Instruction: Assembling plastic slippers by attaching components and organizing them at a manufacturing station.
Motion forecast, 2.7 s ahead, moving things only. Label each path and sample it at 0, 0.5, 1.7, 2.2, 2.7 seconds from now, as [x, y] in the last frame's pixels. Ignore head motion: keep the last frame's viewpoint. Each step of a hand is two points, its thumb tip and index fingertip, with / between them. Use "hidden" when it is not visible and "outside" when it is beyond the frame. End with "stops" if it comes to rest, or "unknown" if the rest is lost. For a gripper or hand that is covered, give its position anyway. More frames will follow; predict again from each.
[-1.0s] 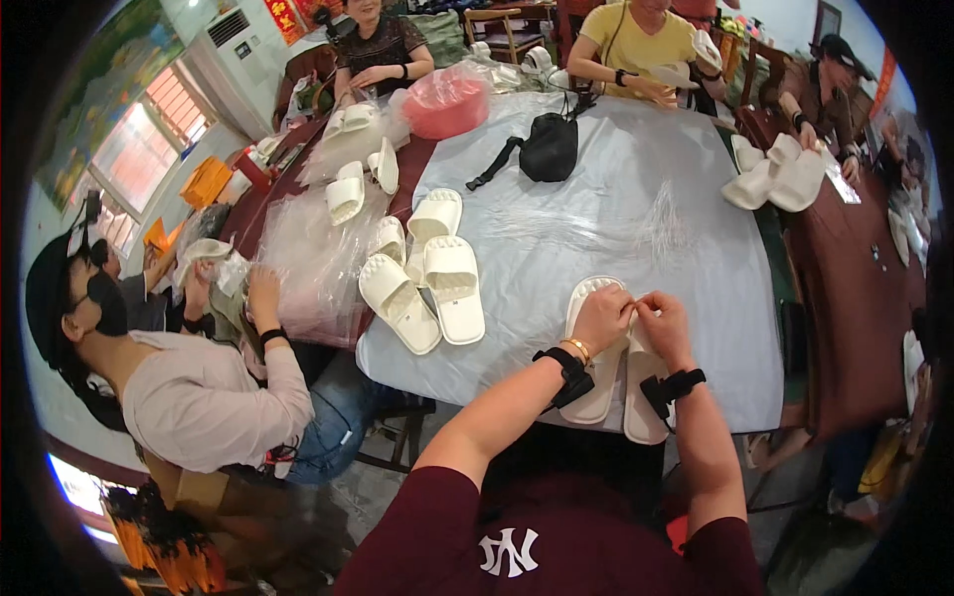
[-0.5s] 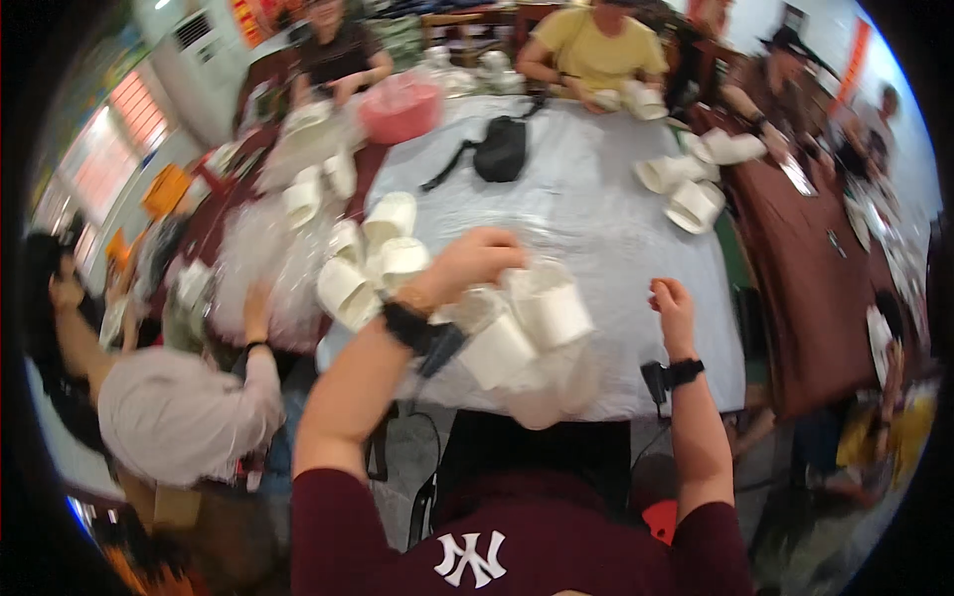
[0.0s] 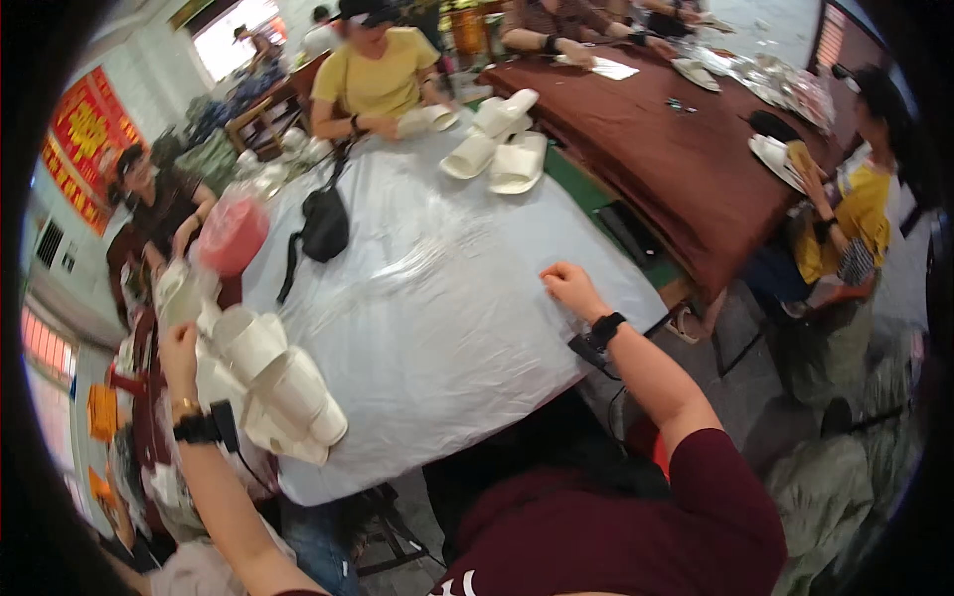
pair of white slippers: [271, 375] [293, 369] stops
white slipper: [775, 159] [775, 159] [775, 159] [775, 159] [679, 148]
left hand: [200, 325]/[201, 324] [288, 516]/[236, 449] unknown
right hand: [548, 277]/[544, 278] [542, 282]/[537, 281] [659, 232]/[652, 230] [686, 183]/[684, 179] [643, 192]/[648, 167]

